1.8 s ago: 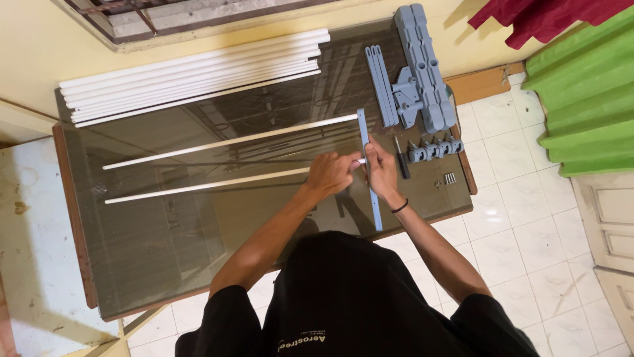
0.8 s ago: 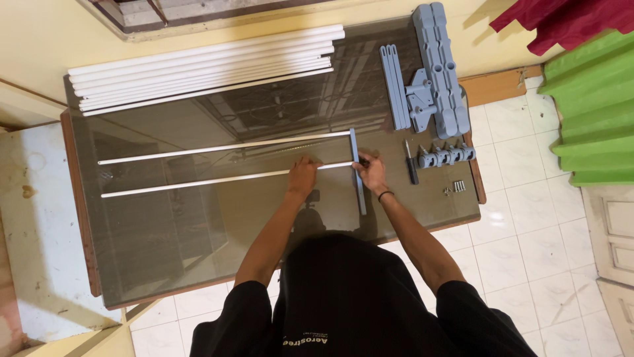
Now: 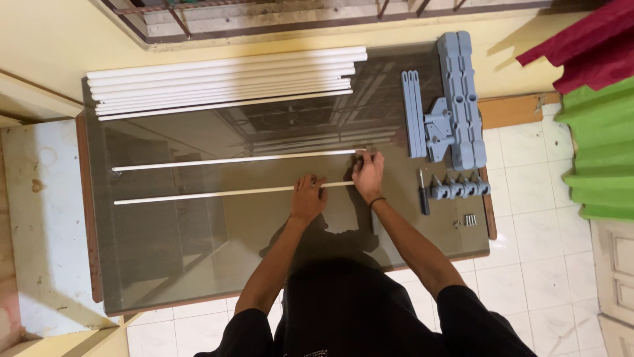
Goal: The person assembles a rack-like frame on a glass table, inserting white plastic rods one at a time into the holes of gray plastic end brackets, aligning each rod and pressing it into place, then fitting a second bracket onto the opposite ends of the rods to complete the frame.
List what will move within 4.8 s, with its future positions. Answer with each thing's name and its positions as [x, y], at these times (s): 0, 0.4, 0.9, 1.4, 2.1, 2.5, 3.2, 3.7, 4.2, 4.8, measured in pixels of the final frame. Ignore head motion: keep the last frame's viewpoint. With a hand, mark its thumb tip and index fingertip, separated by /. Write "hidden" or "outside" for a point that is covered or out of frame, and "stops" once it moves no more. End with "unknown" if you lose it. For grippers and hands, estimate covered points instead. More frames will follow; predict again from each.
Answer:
gray plastic end bracket: [372, 213] [372, 213] [372, 213] [372, 213] [369, 181] [377, 189] [368, 193] [376, 191] [406, 188] [441, 197]
thin white rod: [236, 160] [236, 160] [236, 160] [236, 160] [236, 160] [247, 172] [239, 198] [241, 198] [252, 221] [273, 246]
thin white rod: [238, 192] [238, 192] [238, 192] [238, 192] [238, 192] [247, 204] [245, 228] [249, 227] [246, 233] [260, 246]
thin white rod: [226, 105] [226, 105] [228, 110] [230, 123] [217, 235] [221, 264] [200, 272] [231, 279] [252, 293] [232, 280]
left hand: [323, 190]/[324, 179] [299, 148]/[297, 133] [302, 122]/[300, 98] [297, 129]/[300, 123] [302, 216]/[307, 210] [310, 247]/[316, 243] [315, 255]/[322, 250] [318, 248]/[328, 242] [334, 253]/[339, 242] [335, 260]/[344, 249]
right hand: [360, 165]/[360, 153] [325, 127]/[322, 110] [319, 118]/[315, 101] [335, 126]/[329, 118] [369, 209]/[377, 197] [380, 217]/[372, 213] [378, 220]/[372, 218] [388, 216]/[378, 216] [412, 216]/[397, 210] [451, 238]/[431, 225]

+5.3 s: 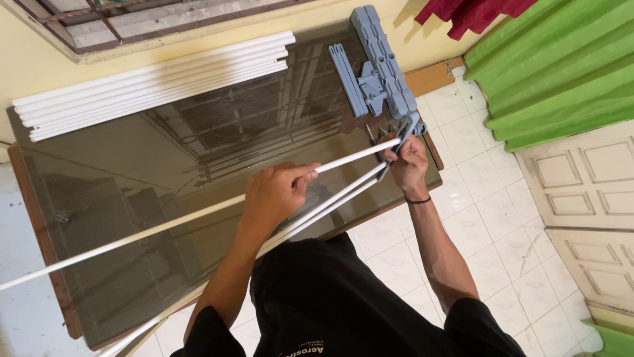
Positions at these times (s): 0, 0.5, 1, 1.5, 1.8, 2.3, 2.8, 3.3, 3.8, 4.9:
gray plastic end bracket: [398, 145] [392, 152] [389, 155] [388, 156] [391, 157] [383, 156] [363, 152] [356, 155] stops
thin white rod: [260, 253] [205, 238] [208, 243] [210, 255] [199, 246] [218, 197] [220, 155] [212, 153] stops
thin white rod: [260, 253] [188, 237] [217, 233] [211, 247] [191, 241] [212, 198] [231, 186] [225, 192] stops
thin white rod: [198, 214] [198, 214] [211, 213] [196, 217] [193, 210] [204, 200] [241, 223] [237, 230] stops
left hand: [311, 176]/[318, 166] [313, 175]/[321, 164] [311, 179]/[318, 167] [302, 180]/[314, 169] [301, 181]/[312, 171] [296, 180]/[309, 170] [306, 202]/[311, 190] [325, 199]/[324, 201] [342, 205]/[341, 205] [337, 204]/[342, 197]
right hand: [410, 140]/[391, 145] [399, 150]/[391, 150] [404, 148]/[383, 149] [397, 153]/[388, 161] [403, 154]/[387, 161] [385, 164]/[376, 158] [372, 159]/[367, 144] [365, 171]/[358, 155] [368, 153]/[347, 163] [366, 152]/[349, 162]

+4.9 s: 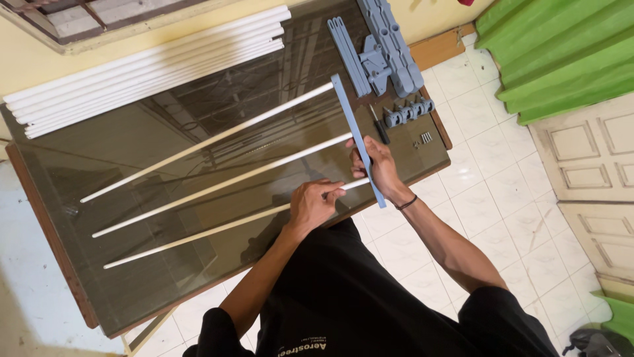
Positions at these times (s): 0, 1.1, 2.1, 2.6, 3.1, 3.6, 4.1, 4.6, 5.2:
gray plastic end bracket: [359, 141] [360, 164] [369, 172] [359, 181] [360, 181] [358, 181] [358, 196] [356, 197] [344, 168]
thin white rod: [206, 144] [209, 168] [216, 180] [209, 172] [208, 173] [192, 172] [194, 177] [199, 169] [205, 147]
thin white rod: [223, 185] [224, 207] [231, 221] [220, 212] [220, 213] [214, 203] [213, 210] [213, 207] [208, 186]
thin white rod: [237, 223] [237, 244] [248, 252] [230, 250] [228, 251] [218, 239] [215, 242] [214, 240] [211, 214]
left hand: [339, 189]/[344, 182] [333, 162]/[329, 168] [330, 183]/[333, 178] [306, 138]/[297, 129] [303, 148]/[310, 141] [303, 154]/[314, 149] [311, 159]/[318, 152] [314, 160]/[321, 156] [313, 136]/[318, 132]
right hand: [368, 134]/[350, 145] [360, 137]/[353, 163] [353, 147]/[360, 164] [342, 151]/[348, 179] [354, 104]/[323, 140] [338, 114]/[322, 153] [335, 133]/[342, 147] [337, 135]/[343, 156] [351, 116]/[333, 129]

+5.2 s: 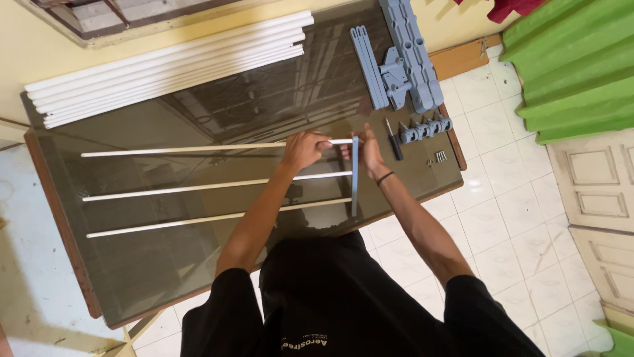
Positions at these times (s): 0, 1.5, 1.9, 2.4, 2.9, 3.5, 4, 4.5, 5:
gray plastic end bracket: [355, 177] [363, 130] [368, 133] [360, 129] stops
thin white rod: [218, 148] [229, 138] stops
thin white rod: [218, 186] [241, 167] stops
thin white rod: [219, 217] [255, 199] [259, 197] [253, 196] stops
gray plastic end bracket: [363, 69] [363, 69] [363, 69] [363, 69] [363, 69] [367, 70] [364, 77] [354, 134] [314, 226]
left hand: [327, 144]/[333, 140] [323, 174]/[318, 160] [335, 171]/[337, 167] [334, 170]/[338, 167] [346, 170]/[345, 164] [345, 168]/[346, 160] [346, 168]/[347, 161] [354, 163]/[347, 156] [322, 222]/[318, 212]
right hand: [367, 126]/[347, 136] [369, 152]/[368, 135] [375, 150]/[372, 142] [375, 153]/[370, 147] [372, 155]/[371, 151] [369, 127]/[371, 113] [372, 122]/[376, 119] [362, 178]/[362, 170] [330, 213]/[322, 204]

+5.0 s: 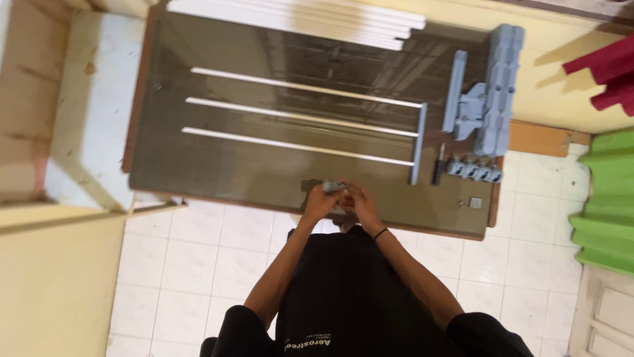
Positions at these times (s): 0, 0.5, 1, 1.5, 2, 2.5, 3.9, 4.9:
thin white rod: [307, 87] [307, 87] [307, 87] [307, 87] [307, 87] [307, 87] [316, 83] [298, 68]
gray plastic end bracket: [335, 188] [272, 227] [235, 196] [223, 148] [216, 130] [203, 114] [200, 105] [188, 94]
left hand: [343, 191]/[343, 182] [257, 224]/[260, 210] [230, 208]/[223, 194] [214, 173]/[218, 164] [204, 150]/[211, 145] [197, 115]/[198, 109] [202, 79]/[201, 63] [184, 52]/[192, 47]
right hand: [352, 191]/[349, 181] [271, 233]/[268, 221] [233, 230]/[237, 211] [218, 179]/[221, 167] [209, 157]/[213, 146] [203, 139]/[206, 136] [216, 66]/[219, 62] [193, 45]/[199, 48]

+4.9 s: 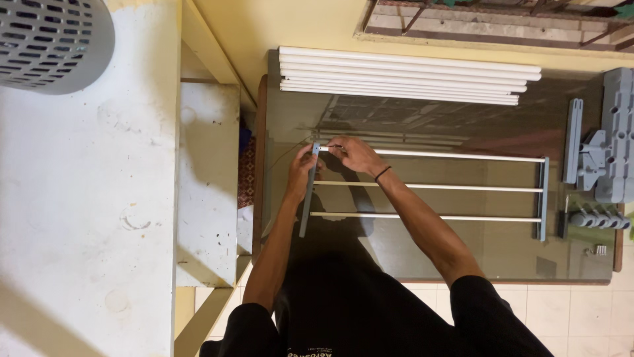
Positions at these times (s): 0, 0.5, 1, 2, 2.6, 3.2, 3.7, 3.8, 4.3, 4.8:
gray plastic end bracket: [309, 189] [311, 199] [313, 202] [309, 201] [310, 197] stops
left hand: [315, 155]/[316, 144] [311, 153]/[319, 144] [318, 156]/[315, 142] [317, 160]/[317, 148] [312, 195]/[305, 183] [316, 198]/[309, 184] stops
right hand: [329, 149]/[328, 147] [330, 155]/[328, 154] [332, 158]/[325, 152] [326, 159]/[322, 159] [323, 197]/[321, 184] [329, 196]/[325, 190] [328, 194]/[325, 189] stops

